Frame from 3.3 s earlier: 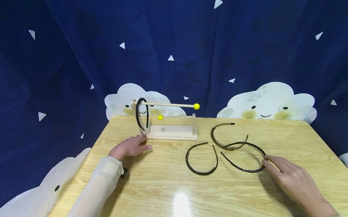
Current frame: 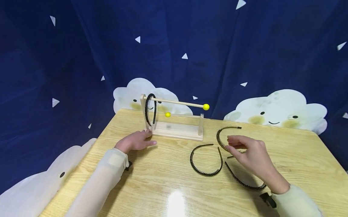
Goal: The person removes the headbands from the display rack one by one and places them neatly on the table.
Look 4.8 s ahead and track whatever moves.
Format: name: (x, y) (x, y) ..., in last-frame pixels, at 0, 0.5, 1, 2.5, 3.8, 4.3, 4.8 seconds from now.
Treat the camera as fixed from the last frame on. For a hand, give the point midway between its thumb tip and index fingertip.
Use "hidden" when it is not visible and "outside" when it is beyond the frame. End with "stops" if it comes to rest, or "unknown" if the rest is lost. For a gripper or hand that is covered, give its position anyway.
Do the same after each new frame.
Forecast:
black toothed headband: (150, 110) (150, 110) (150, 110) (150, 110) (151, 105) (154, 99) (155, 90)
right hand: (228, 143) (207, 130) (193, 120) (154, 106) (144, 104) (150, 97) (150, 90)

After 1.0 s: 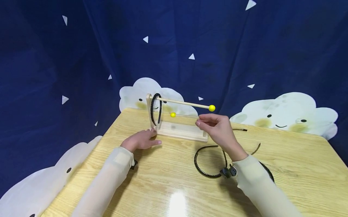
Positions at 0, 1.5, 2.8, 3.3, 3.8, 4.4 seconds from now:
black toothed headband: (156, 109) (156, 109) (157, 105) (160, 99) (161, 90) (161, 81)
right hand: (199, 120) (160, 105) (150, 103) (156, 97) (157, 90) (156, 85)

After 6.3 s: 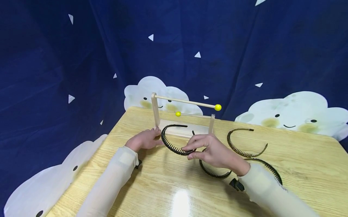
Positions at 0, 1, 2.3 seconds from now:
black toothed headband: (178, 140) (179, 162) (179, 168)
right hand: (186, 155) (189, 178) (190, 183)

